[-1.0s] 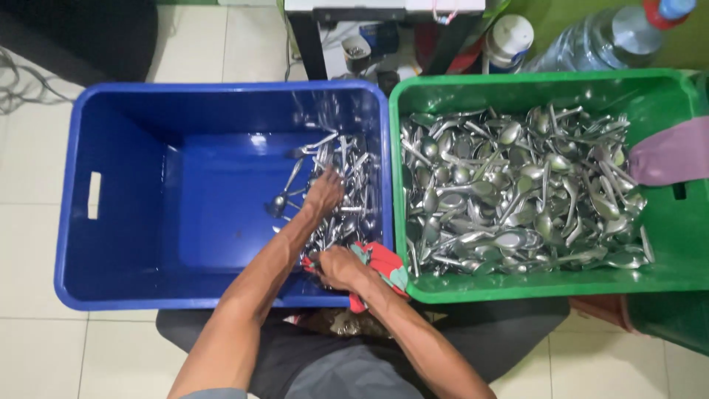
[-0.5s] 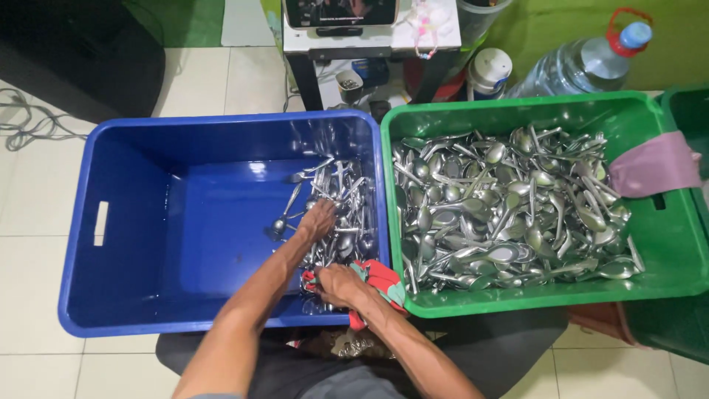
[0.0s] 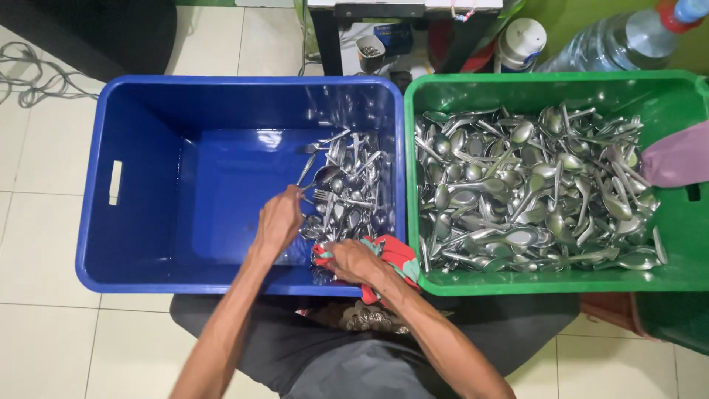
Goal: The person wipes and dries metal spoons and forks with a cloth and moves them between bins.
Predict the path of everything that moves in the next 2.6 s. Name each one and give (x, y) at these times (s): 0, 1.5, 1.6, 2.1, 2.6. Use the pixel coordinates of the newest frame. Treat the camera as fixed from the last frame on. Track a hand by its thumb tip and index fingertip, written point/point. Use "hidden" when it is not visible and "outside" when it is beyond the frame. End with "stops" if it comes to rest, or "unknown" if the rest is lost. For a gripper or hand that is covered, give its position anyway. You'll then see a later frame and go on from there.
red and teal patterned cloth: (388, 259) (369, 269) (367, 265) (363, 271) (364, 262)
metal spoon: (316, 182) (324, 219) (319, 221) (317, 223) (327, 216)
left hand: (297, 197)/(298, 197) (316, 234)/(320, 241) (311, 233)/(317, 242) (315, 236)/(319, 254) (316, 240)/(318, 259)
right hand: (331, 264)/(329, 253) (339, 195)/(342, 187) (349, 188)/(351, 179) (321, 204)/(319, 196) (342, 188)/(340, 184)

